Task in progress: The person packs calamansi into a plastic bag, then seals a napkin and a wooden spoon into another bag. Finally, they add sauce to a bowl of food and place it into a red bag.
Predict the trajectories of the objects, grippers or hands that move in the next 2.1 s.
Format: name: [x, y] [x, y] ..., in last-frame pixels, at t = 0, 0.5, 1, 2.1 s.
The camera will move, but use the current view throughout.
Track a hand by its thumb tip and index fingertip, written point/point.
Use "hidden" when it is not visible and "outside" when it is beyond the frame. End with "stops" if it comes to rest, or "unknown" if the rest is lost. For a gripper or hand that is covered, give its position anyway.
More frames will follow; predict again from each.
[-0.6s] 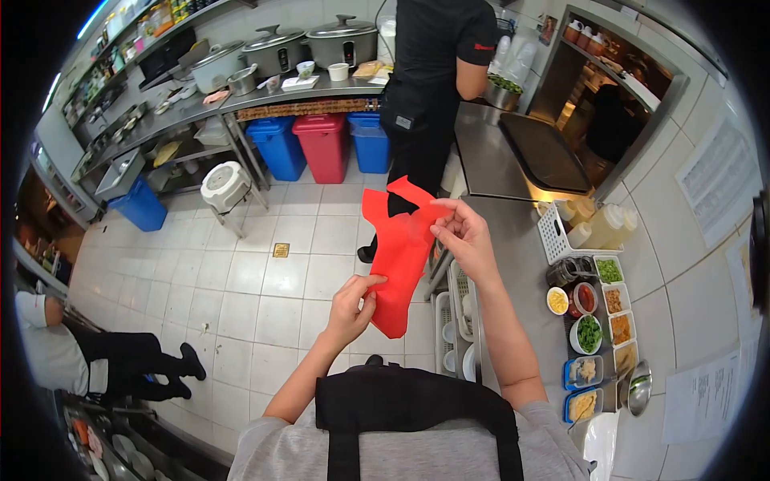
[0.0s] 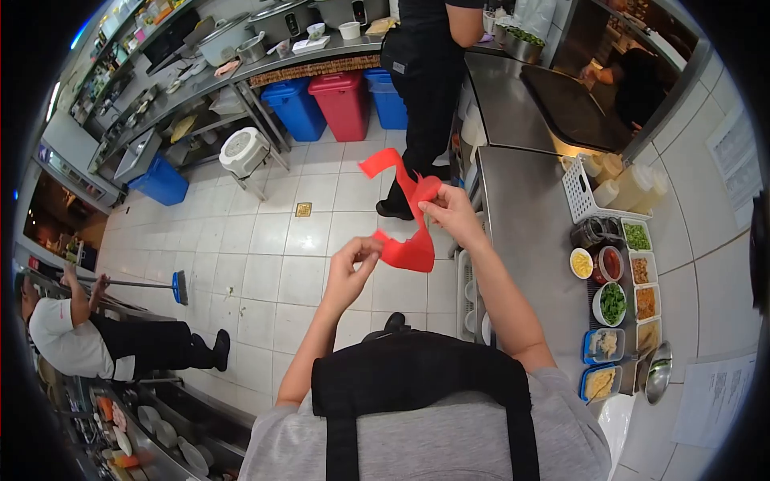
red plastic bag: [411, 234] [414, 267] [402, 269] [402, 259]
left hand: [377, 255]/[379, 249] [410, 241]/[404, 234] [385, 234]/[385, 237] [359, 260]/[360, 254]
right hand: [421, 205]/[421, 203] [408, 234]/[409, 235] [411, 236]/[413, 233] [439, 249]/[436, 243]

